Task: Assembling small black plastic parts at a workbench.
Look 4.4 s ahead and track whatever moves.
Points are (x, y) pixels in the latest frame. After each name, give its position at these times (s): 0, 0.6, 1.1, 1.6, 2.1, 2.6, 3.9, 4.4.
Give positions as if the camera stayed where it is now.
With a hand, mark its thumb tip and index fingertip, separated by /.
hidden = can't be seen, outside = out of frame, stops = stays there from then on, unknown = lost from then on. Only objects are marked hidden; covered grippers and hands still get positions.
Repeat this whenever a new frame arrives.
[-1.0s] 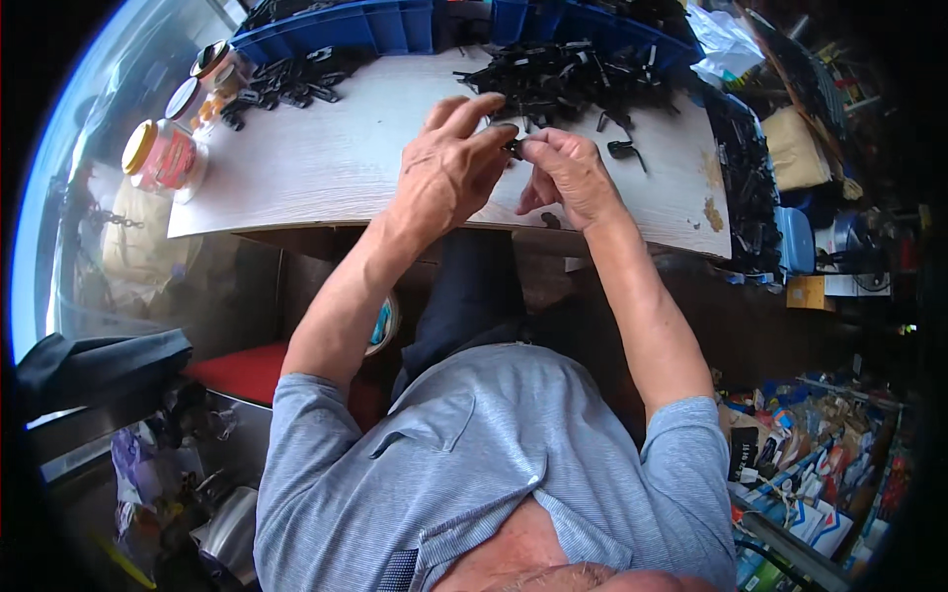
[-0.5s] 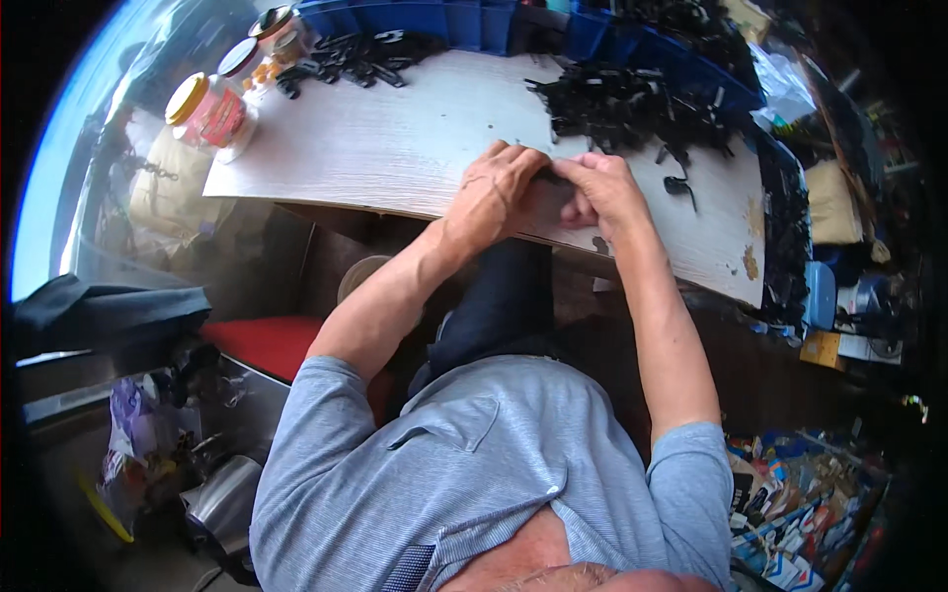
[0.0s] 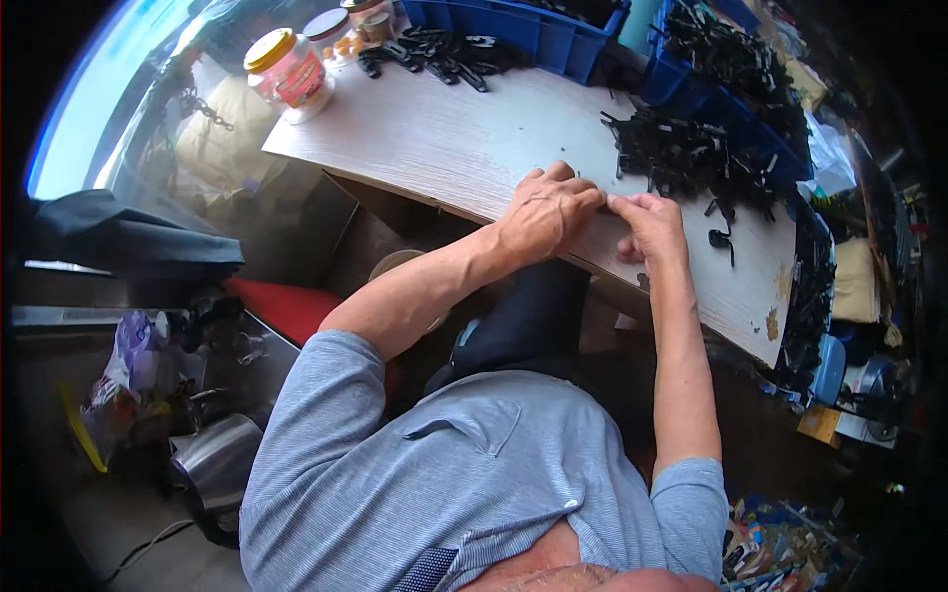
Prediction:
black plastic clip with wire pin: (604, 207) (594, 204) (597, 200) (714, 231) (806, 260) hidden hidden hidden
black plastic clip body: hidden hidden (509, 124) (548, 145) (606, 182) (649, 206) hidden (624, 211)
black plastic lever with wire pin: (720, 238) (720, 238) (720, 238) (720, 238) (720, 238) (719, 228) (627, 207) (640, 214)
left hand: (584, 219)/(601, 199) (431, 90)/(431, 70) (499, 126)/(501, 116) (543, 148)/(539, 142) (614, 183)/(612, 177) (639, 209)/(649, 189) (614, 210)/(623, 205) (616, 207)/(630, 190)
right hand: (611, 196)/(614, 206) (615, 199)/(620, 212) (619, 194)/(622, 205) (732, 234)/(728, 245) (813, 249)/(810, 251) (731, 240)/(734, 244) (636, 201)/(638, 217) (655, 207)/(650, 220)

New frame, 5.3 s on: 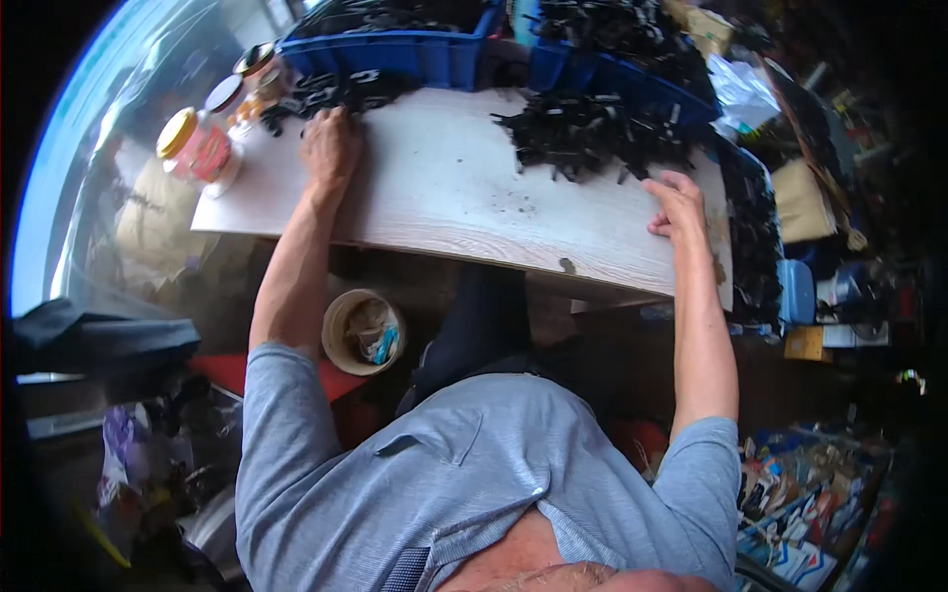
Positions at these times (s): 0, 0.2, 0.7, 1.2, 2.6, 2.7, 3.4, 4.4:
black plastic clip body: hidden (376, 130) (448, 186) (506, 214) (500, 204) (506, 201) hidden hidden
black plastic lever with wire pin: hidden (639, 177) (631, 179) (556, 199) (510, 204) (516, 201) hidden hidden
black plastic clip body: hidden hidden hidden hidden (322, 126) (326, 123) (393, 129) (392, 163)
left hand: (351, 116)/(343, 118) (375, 129)/(368, 134) (439, 186)/(435, 181) (513, 210)/(514, 180) (326, 125)/(316, 118) (332, 121)/(323, 112) (372, 136)/(379, 122) (388, 168)/(386, 159)
right hand: (645, 182)/(662, 175) (633, 183)/(644, 176) (630, 190)/(637, 193) (561, 212)/(566, 205) (518, 217)/(520, 201) (524, 213)/(528, 200) (732, 169)/(728, 181) (682, 169)/(685, 181)

